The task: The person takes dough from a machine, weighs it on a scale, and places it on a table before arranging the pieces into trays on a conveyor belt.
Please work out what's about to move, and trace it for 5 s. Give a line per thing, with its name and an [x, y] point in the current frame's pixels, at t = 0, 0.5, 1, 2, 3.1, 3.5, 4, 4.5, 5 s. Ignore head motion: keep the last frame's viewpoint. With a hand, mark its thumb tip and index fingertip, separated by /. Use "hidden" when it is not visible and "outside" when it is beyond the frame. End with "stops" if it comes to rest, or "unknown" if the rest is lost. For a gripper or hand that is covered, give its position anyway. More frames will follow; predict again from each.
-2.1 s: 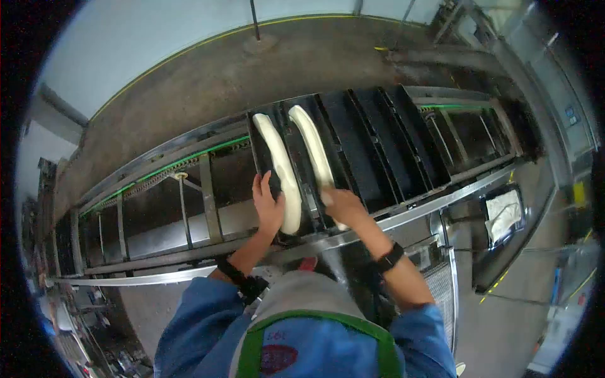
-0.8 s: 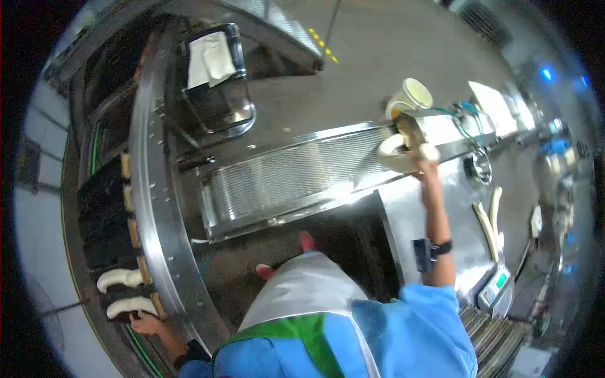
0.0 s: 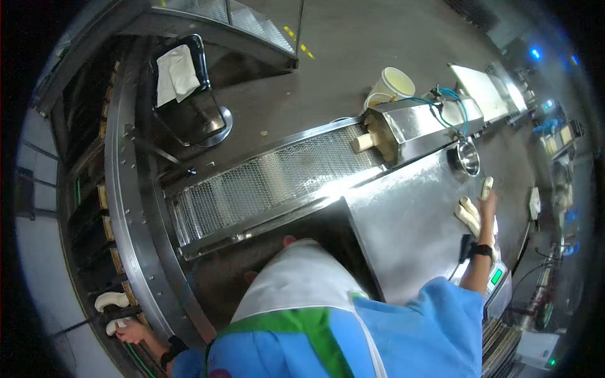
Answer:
long pale dough log: [112, 300] [117, 321] [125, 349] outside outside hidden hidden hidden hidden
long pale dough log: [364, 143] [354, 139] [227, 147] [148, 361] [147, 361] hidden hidden hidden hidden
long pale dough log: hidden hidden hidden hidden [366, 137] [424, 164] [495, 245] [486, 232] [485, 221]
left hand: [121, 323]/[115, 325] [141, 328]/[132, 327] [139, 336]/[132, 335] [150, 353]/[139, 353] [133, 329]/[122, 325] [144, 218]/[137, 204] [177, 188]/[172, 174] [192, 185]/[187, 169] [199, 197]/[195, 181]
right hand: [475, 198]/[483, 186] [346, 145]/[343, 133] [183, 170]/[183, 121] [219, 245]/[207, 236] [366, 146]/[366, 129] [443, 172]/[445, 160] [528, 228]/[530, 228] [475, 207]/[482, 201] [392, 176]/[394, 166]

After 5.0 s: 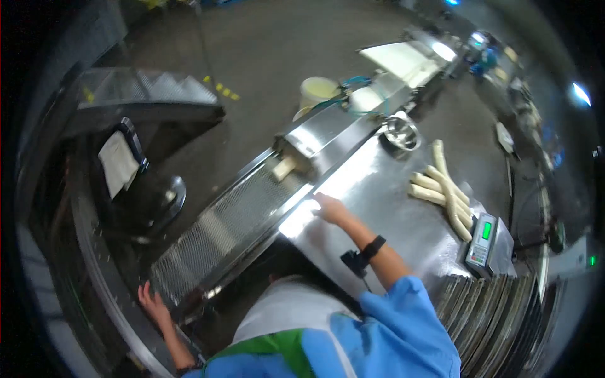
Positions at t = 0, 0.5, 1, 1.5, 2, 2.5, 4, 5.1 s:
long pale dough log: [284, 169] [263, 182] [256, 186] [383, 169] [453, 205] [435, 215] stops
long pale dough log: hidden hidden hidden hidden hidden [283, 167] [212, 236] [167, 274]
left hand: [156, 295]/[147, 283] [165, 332]/[157, 325] [168, 343]/[160, 336] [158, 316]/[151, 306] [163, 294]/[157, 283] [164, 318]/[157, 308] [179, 272]/[176, 265] [151, 292]/[143, 290]
right hand: [312, 211]/[311, 199] [266, 185]/[258, 177] [262, 194]/[255, 180] [456, 153]/[452, 144] [470, 184]/[478, 183] [336, 191]/[339, 182] [205, 248]/[195, 232] [194, 259]/[184, 231]

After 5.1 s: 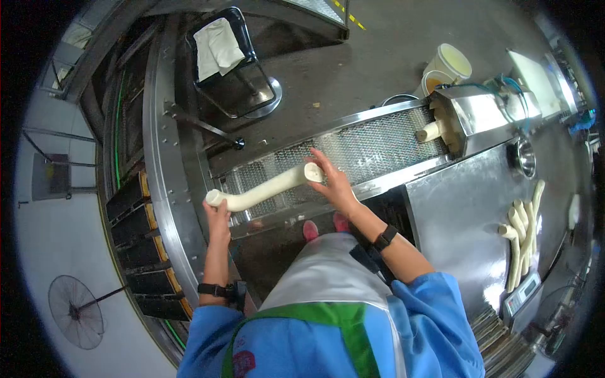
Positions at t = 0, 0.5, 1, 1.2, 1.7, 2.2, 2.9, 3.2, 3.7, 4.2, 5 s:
long pale dough log: [265, 190] [296, 194] [473, 228] [506, 239] [538, 250] [531, 262] [531, 262] [531, 262] [531, 262] hidden hidden
long pale dough log: [430, 131] [430, 131] [430, 131] [430, 131] [402, 139] [385, 195] [390, 232] [483, 245] [531, 261] [516, 273] [514, 263]
long pale dough log: hidden hidden hidden hidden hidden hidden [445, 155] [445, 155] [405, 138] [420, 143] [402, 149]
left hand: [225, 201]/[213, 195] [233, 195]/[228, 185] [465, 229]/[470, 206] [468, 201]/[481, 181] [374, 149]/[373, 135] [362, 211]/[369, 198] [373, 220]/[384, 200] [447, 221]/[463, 203] [369, 157]/[368, 139] [390, 162]/[386, 145] [378, 166]/[372, 149]
right hand: [310, 184]/[314, 149] [360, 193]/[361, 170] [450, 230]/[465, 211] [500, 243]/[508, 235] [523, 231]/[529, 226] [400, 147]/[380, 146] [394, 252]/[389, 230] [483, 266]/[494, 250] [524, 265]/[534, 259] [499, 266]/[506, 261] [519, 228]/[521, 223]

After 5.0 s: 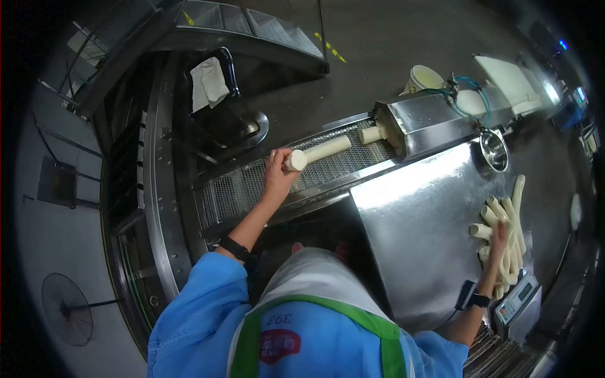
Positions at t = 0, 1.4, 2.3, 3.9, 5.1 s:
long pale dough log: [320, 152] [452, 237] [440, 234] [129, 297] [128, 248]
long pale dough log: [372, 134] [345, 137] [302, 174] [153, 320] [131, 269]
long pale dough log: hidden hidden [395, 130] [395, 130] [519, 183]
left hand: [301, 169]/[292, 155] [329, 150]/[321, 132] [301, 182]/[299, 173] [174, 314]/[171, 311] [153, 264]/[149, 263]
right hand: [494, 228]/[497, 222] [440, 274]/[458, 261] [442, 250]/[457, 230] [149, 294]/[140, 292] [498, 192]/[508, 184]

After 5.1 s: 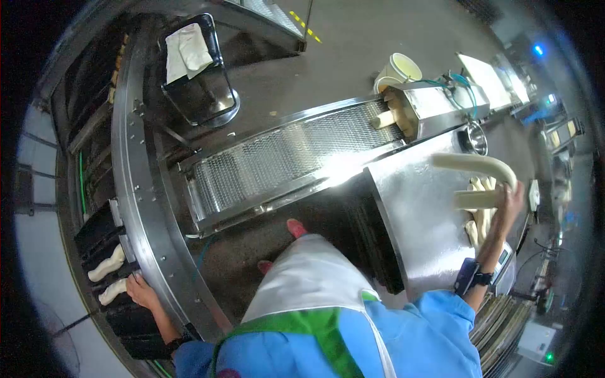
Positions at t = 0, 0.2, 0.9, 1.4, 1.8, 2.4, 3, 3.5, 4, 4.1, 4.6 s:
long pale dough log: [115, 289] [113, 285] [113, 270] hidden hidden hidden hidden hidden hidden hidden hidden
long pale dough log: [499, 174] [497, 204] [481, 199] stops
long pale dough log: [383, 120] [383, 120] [393, 119] [476, 242] [522, 259] [498, 211] [505, 219] [502, 225] [491, 250] [499, 242] [506, 251]
long pale dough log: hidden hidden hidden hidden hidden [473, 129] [473, 129] [427, 129] [407, 135] [448, 150] [475, 201]
left hand: [137, 276]/[130, 275] [134, 267]/[129, 269] [129, 265]/[124, 263] [198, 193]/[194, 184] [283, 151]/[280, 142] [306, 163]/[303, 153] [324, 160]/[324, 145] [335, 142]/[333, 118] [336, 152]/[331, 136] [391, 159]/[379, 136] [494, 181]/[494, 167]
right hand: [503, 183]/[508, 178] [498, 197]/[514, 187] [388, 126]/[398, 113] [508, 239]/[510, 236] [534, 253]/[542, 252] [490, 221]/[499, 214] [483, 219]/[493, 212] [490, 232]/[496, 224] [485, 265]/[490, 262] [483, 246]/[494, 240] [489, 188]/[487, 184]

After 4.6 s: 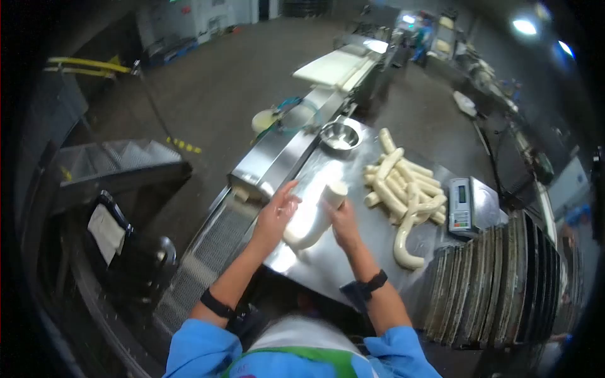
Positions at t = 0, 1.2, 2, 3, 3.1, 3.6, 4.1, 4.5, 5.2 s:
long pale dough log: [405, 230] [405, 223] [417, 202] stops
long pale dough log: [314, 227] [351, 251] stops
long pale dough log: [241, 194] [228, 214] [206, 229] [325, 258] [326, 257] [312, 254] stops
long pale dough log: hidden hidden hidden [234, 208] [234, 208] [228, 215] [215, 223] [248, 238] [315, 267]
left hand: [296, 204]/[297, 186] [236, 230]/[227, 214] [222, 254]/[196, 230] [293, 238]/[282, 229] [297, 241]/[292, 233] [226, 238]/[212, 225] [212, 253]/[204, 242] [210, 254]/[214, 253] [287, 237]/[280, 227]
right hand: [321, 202]/[322, 196] [397, 240]/[407, 230] [223, 249]/[219, 228] [370, 272]/[364, 284] [369, 269]/[365, 282] [358, 265]/[349, 276] [241, 255]/[242, 238] [264, 243]/[261, 236] [365, 273]/[361, 270]

